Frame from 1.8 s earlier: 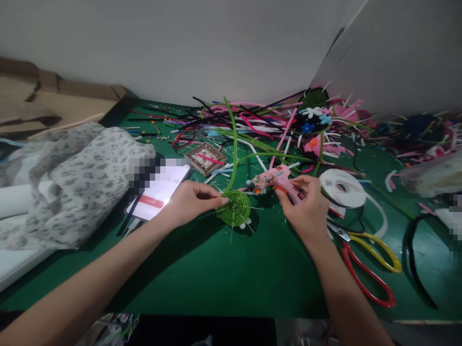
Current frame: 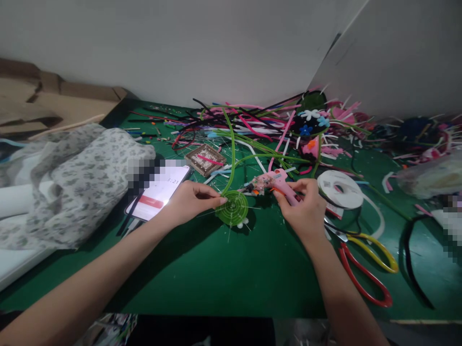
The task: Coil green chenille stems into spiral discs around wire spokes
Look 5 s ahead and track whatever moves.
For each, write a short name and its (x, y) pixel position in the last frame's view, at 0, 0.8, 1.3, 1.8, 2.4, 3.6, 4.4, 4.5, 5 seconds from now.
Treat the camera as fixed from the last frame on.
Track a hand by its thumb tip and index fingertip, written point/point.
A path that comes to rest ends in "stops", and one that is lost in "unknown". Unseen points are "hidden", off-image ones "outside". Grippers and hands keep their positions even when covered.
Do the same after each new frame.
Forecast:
green chenille spiral disc with wire spokes: (233, 209) (235, 218) (234, 230) (234, 224) (235, 222) (245, 223) (231, 227) (232, 228) (252, 234)
left hand: (226, 200)/(220, 204) (229, 209)/(225, 211) (230, 218)/(227, 222) (229, 213)/(225, 218) (229, 212)/(224, 219) (233, 208)/(234, 201) (228, 198)/(230, 191) (226, 193)/(226, 186) (215, 184)/(208, 190)
right hand: (278, 192)/(293, 187) (274, 192)/(286, 188) (253, 200)/(244, 199) (257, 211)/(253, 214) (255, 213)/(251, 217) (252, 210)/(251, 212) (237, 211)/(226, 198) (236, 212)/(224, 195) (258, 217)/(252, 206)

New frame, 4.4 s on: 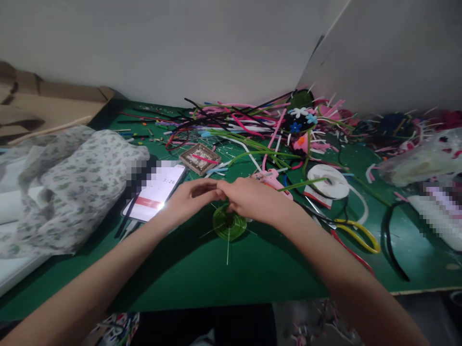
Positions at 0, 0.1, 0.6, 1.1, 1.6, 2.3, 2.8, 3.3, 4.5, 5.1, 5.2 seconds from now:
green chenille spiral disc with wire spokes: (230, 222) (230, 223) (249, 227) (243, 235) (239, 242) stops
left hand: (225, 194)/(226, 188) (223, 189)/(222, 183) (212, 181)/(205, 188) (220, 184)/(219, 161) (232, 206)/(231, 216) (157, 149)/(162, 158) (221, 189)/(217, 175) (211, 176)/(201, 162) (218, 195)/(211, 148) (196, 181)/(199, 146) (196, 183)/(198, 147)
right hand: (234, 206)/(223, 195) (233, 207)/(221, 192) (254, 211)/(248, 201) (249, 220)/(247, 211) (245, 226)/(229, 201) (245, 227)/(231, 193) stops

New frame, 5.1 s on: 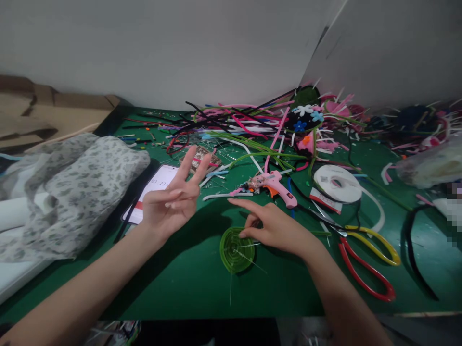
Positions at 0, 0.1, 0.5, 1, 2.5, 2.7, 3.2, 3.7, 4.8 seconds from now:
left hand: (189, 187)/(192, 150) (187, 189)/(192, 151) (181, 196)/(196, 152) (214, 205)/(208, 152) (210, 195)/(213, 162) (211, 200)/(213, 165) (217, 206)/(222, 174) (216, 197)/(216, 166) (216, 198)/(222, 170)

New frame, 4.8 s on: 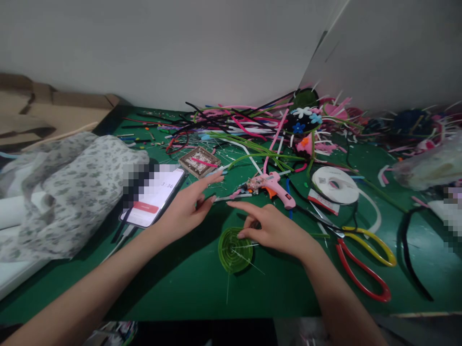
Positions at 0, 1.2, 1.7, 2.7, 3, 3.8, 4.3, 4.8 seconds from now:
green chenille spiral disc with wire spokes: (235, 250) (246, 190) (311, 176) (249, 177) (246, 181) (234, 188) stops
left hand: (215, 198)/(221, 171) (229, 226)/(222, 169) (202, 187)/(205, 202) (248, 228)/(246, 209) (218, 183)/(222, 225) (221, 181)/(234, 228) (235, 201)/(242, 207) unknown
right hand: (243, 233)/(227, 204) (256, 188)/(265, 172) (324, 182)/(339, 176) (256, 181)/(263, 167) (252, 184)/(260, 169) (247, 189)/(259, 173) (244, 194)/(257, 177) (247, 193)/(262, 175)

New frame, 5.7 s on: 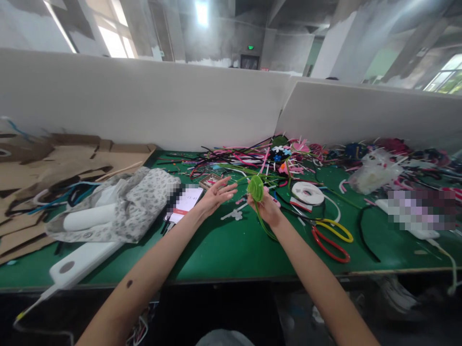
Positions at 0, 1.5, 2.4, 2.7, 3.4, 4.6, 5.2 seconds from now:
green chenille spiral disc with wire spokes: (256, 188) (252, 193) (234, 218) (239, 219) (239, 197) (234, 210) (233, 210)
left hand: (231, 197)/(231, 177) (231, 190)/(231, 187) (224, 118)/(220, 113) (225, 119)/(223, 109) (235, 183)/(236, 172) (234, 206)/(238, 182) (232, 207)/(239, 186)
right hand: (252, 192)/(250, 186) (250, 192)/(245, 188) (237, 217)/(231, 208) (241, 217)/(234, 208) (247, 193)/(250, 186) (237, 201)/(238, 180) (242, 200)/(242, 180)

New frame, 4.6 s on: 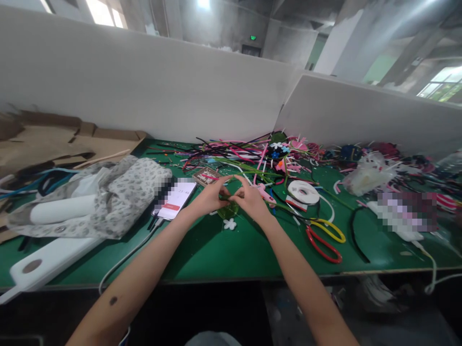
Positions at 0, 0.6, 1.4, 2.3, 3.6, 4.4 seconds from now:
left hand: (229, 203)/(234, 177) (226, 204)/(234, 182) (225, 205)/(234, 189) (226, 201)/(231, 194) (228, 195)/(227, 193) (227, 196)/(226, 193)
right hand: (232, 198)/(234, 176) (237, 197)/(238, 176) (232, 201)/(234, 181) (231, 205)/(232, 185) (237, 194)/(239, 177) (257, 183)/(256, 175)

